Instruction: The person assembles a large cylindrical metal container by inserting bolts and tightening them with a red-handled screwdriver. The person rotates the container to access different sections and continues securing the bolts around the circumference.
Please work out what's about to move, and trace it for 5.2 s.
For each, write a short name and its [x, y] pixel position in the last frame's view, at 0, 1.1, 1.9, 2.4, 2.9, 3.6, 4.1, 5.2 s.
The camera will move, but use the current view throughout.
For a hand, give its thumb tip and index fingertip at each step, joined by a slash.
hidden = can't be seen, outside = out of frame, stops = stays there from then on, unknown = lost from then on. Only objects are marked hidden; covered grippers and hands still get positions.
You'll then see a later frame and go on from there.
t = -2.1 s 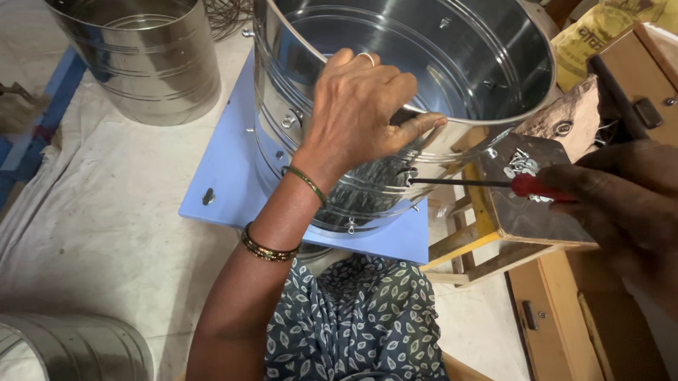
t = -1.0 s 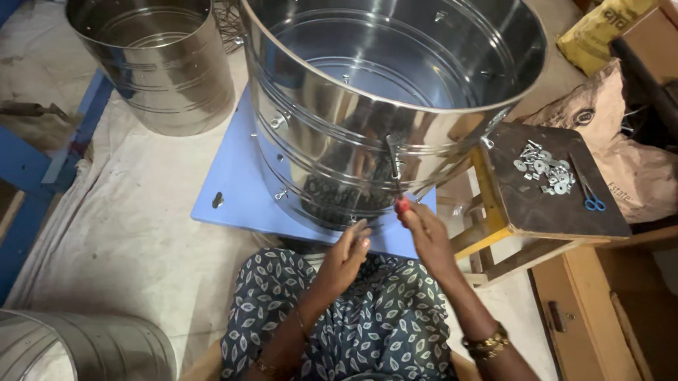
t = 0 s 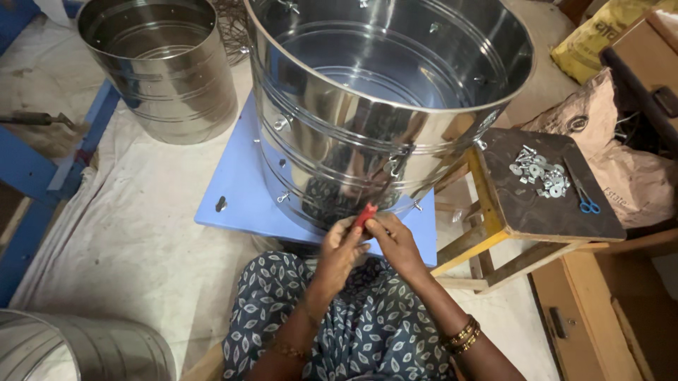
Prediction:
red-handled screwdriver: [375, 201] [449, 162] [380, 203] [349, 182] [485, 115] [412, 192] hidden [365, 203]
left hand: [356, 227]/[360, 219] [350, 194]/[341, 163] [378, 231]/[382, 224] [306, 193]/[290, 176] [513, 149]/[499, 80] [464, 234]/[465, 218] [414, 234]/[411, 229] [357, 226]/[386, 228]
right hand: [369, 223]/[365, 217] [493, 138]/[510, 126] [409, 213]/[402, 194] [428, 182]/[413, 164] [371, 215]/[382, 184] [418, 380]/[417, 367] [417, 194]/[385, 184] [385, 191]/[373, 179]

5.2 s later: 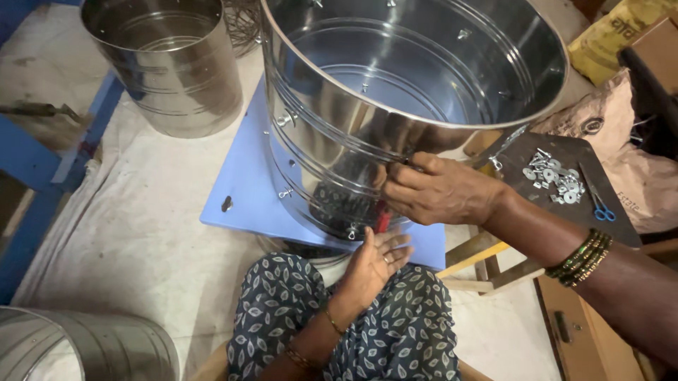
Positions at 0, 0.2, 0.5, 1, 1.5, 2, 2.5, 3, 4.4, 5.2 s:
large steel cylinder with eye bolts: [397, 110] [397, 110] [397, 110] [397, 110] [397, 110] [397, 110] [397, 110] [397, 110] [402, 106] [411, 108]
red-handled screwdriver: [385, 210] [388, 208] [376, 203] [345, 185] [377, 154] [454, 122] [504, 129] [472, 105] [626, 147] [572, 160]
left hand: [371, 230]/[401, 232] [370, 221]/[401, 225] [352, 209]/[368, 206] [301, 201]/[305, 190] [353, 148]/[332, 110] [456, 137]/[452, 89] [487, 146]/[501, 100] [475, 119]/[474, 69] [531, 115]/[502, 124] [465, 121]/[432, 130]
right hand: [405, 198]/[394, 185] [407, 198]/[396, 186] [407, 197]/[397, 190] [419, 200]/[411, 185] [397, 221]/[396, 209] [380, 234]/[381, 218] [373, 236]/[374, 240] [397, 222]/[392, 215] [629, 168]/outside [570, 169]/outside

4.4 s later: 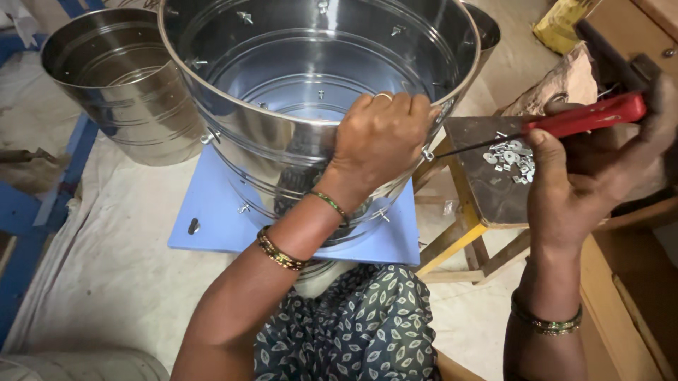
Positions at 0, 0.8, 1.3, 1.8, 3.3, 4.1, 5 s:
large steel cylinder with eye bolts: [316, 114] [315, 116] [313, 118] [310, 117] [310, 117] [310, 117] [306, 100]
red-handled screwdriver: [535, 129] [460, 151] [435, 148] [381, 214] [398, 188] hidden [393, 192]
left hand: [433, 109]/[409, 122] [359, 124]/[330, 137] [355, 129]/[333, 136] [332, 250]/[333, 232] [358, 252]/[362, 238] [319, 186]/[319, 158] [332, 200]/[317, 107]
right hand: [543, 150]/[629, 114] [466, 160]/[554, 118] [445, 136]/[492, 98] [390, 217]/[374, 226] [427, 189]/[434, 181] [336, 194]/[316, 169] [426, 195]/[423, 183]

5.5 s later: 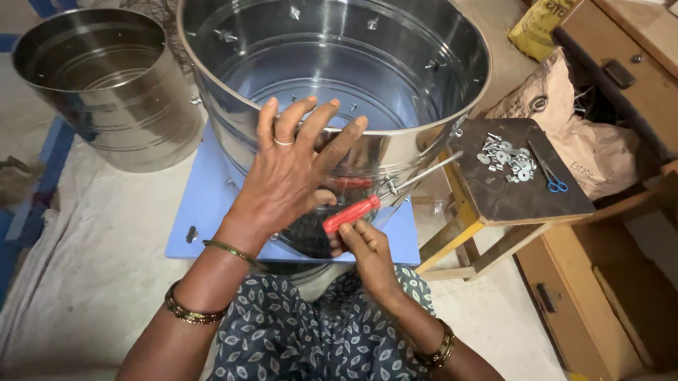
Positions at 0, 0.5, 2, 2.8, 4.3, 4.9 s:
large steel cylinder with eye bolts: [328, 119] [328, 118] [333, 98] [333, 112] [334, 115] [315, 117]
red-handled screwdriver: [381, 198] [373, 202] [402, 194] [468, 137] [536, 215] [456, 160]
left hand: [332, 204]/[359, 121] [358, 203]/[359, 128] [351, 179]/[341, 139] [358, 158]/[332, 127] [407, 133]/[369, 131] [396, 136]/[363, 134]
right hand: [345, 226]/[333, 231] [342, 228]/[342, 235] [429, 159]/[434, 151] [539, 91]/[562, 74] [635, 223]/[645, 192] [500, 133]/[524, 114]

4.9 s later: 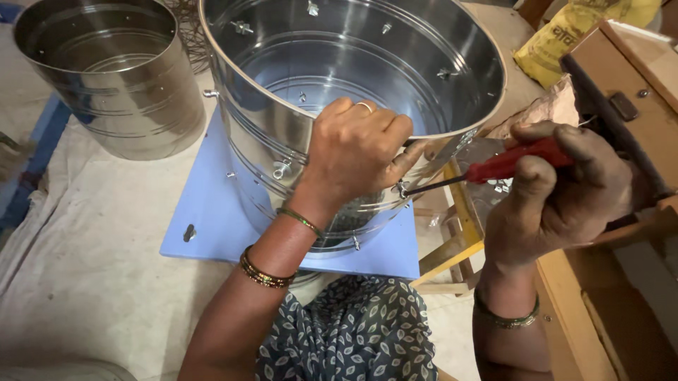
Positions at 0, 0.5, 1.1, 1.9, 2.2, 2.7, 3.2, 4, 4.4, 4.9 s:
large steel cylinder with eye bolts: [341, 119] [342, 117] [336, 119] [331, 116] [336, 114] [338, 108] [308, 129] [206, 178] [163, 198] [227, 134]
red-handled screwdriver: [477, 174] [489, 150] [557, 200] [514, 212] [504, 214] [509, 211] [515, 207] stops
left hand: [423, 145]/[390, 141] [424, 143]/[390, 142] [423, 141]/[387, 136] [346, 155]/[312, 116] [356, 163]/[315, 135] [349, 194]/[304, 165] [222, 236]/[211, 209] outside/[18, 320] outside outside
right hand: [540, 154]/[566, 137] [564, 106]/[577, 96] [666, 173]/[659, 161] [473, 214]/[470, 202] [470, 224]/[471, 214] [462, 209]/[474, 192] [426, 198]/[421, 193] [436, 185]/[423, 181] [433, 174]/[414, 165] [575, 114]/[533, 155]

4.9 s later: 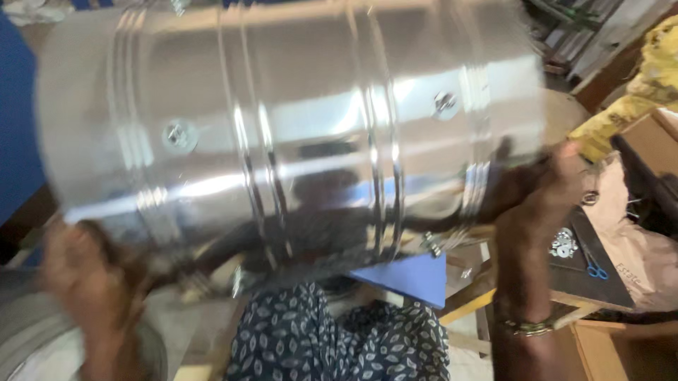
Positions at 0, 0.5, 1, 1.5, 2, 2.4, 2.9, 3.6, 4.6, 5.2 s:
large steel cylinder with eye bolts: [297, 138] [366, 154] [379, 156] [370, 145] [381, 135] [375, 143] [375, 143] [369, 151] [373, 151] [369, 155]
red-handled screwdriver: [547, 261] [547, 261] [547, 261] [547, 261] [547, 261] [547, 261] [557, 277] [632, 261] [519, 206] [408, 243]
left hand: [80, 235]/[98, 241] [254, 264]/[283, 239] [316, 278]/[334, 252] [301, 275]/[322, 275] [277, 265]/[294, 271] [296, 191]/[307, 198] [426, 139]/[410, 124] [420, 170]/[401, 156] [421, 168]/[407, 151] [389, 264]/[389, 245]
right hand: [572, 145]/[539, 178] [424, 169]/[435, 178] [378, 141]/[400, 151] [389, 157]/[432, 170] [480, 173]/[481, 159] [494, 265]/[508, 240] [510, 276]/[514, 266] outside [562, 191]/[568, 180] [399, 260]/[387, 257]

